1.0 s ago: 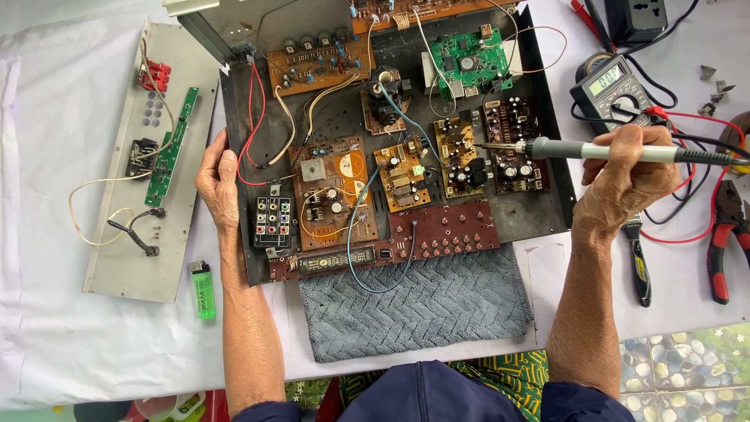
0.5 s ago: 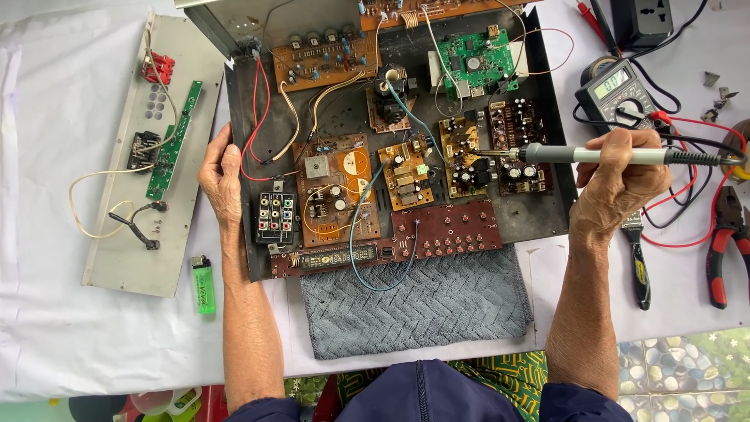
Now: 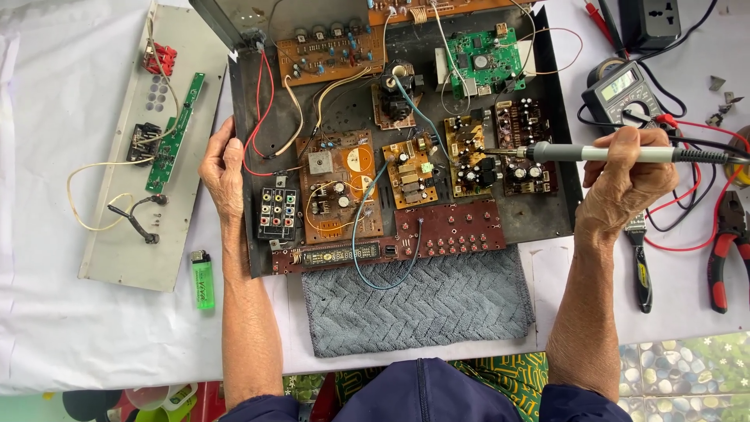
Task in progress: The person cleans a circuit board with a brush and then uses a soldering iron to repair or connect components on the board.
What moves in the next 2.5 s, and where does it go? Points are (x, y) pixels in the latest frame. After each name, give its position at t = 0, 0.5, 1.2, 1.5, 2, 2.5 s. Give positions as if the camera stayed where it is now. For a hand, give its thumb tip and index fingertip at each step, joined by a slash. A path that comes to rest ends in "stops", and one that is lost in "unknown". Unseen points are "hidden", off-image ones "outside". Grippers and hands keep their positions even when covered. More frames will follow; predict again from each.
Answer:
grey and white soldering iron: (592, 152) (591, 153) (571, 142) (578, 139) (593, 141) (600, 142)
right hand: (632, 130)/(603, 155) (631, 127)/(605, 154) (585, 135)/(585, 134) (602, 129)/(593, 126) (622, 128)/(616, 124) (626, 127)/(629, 126)

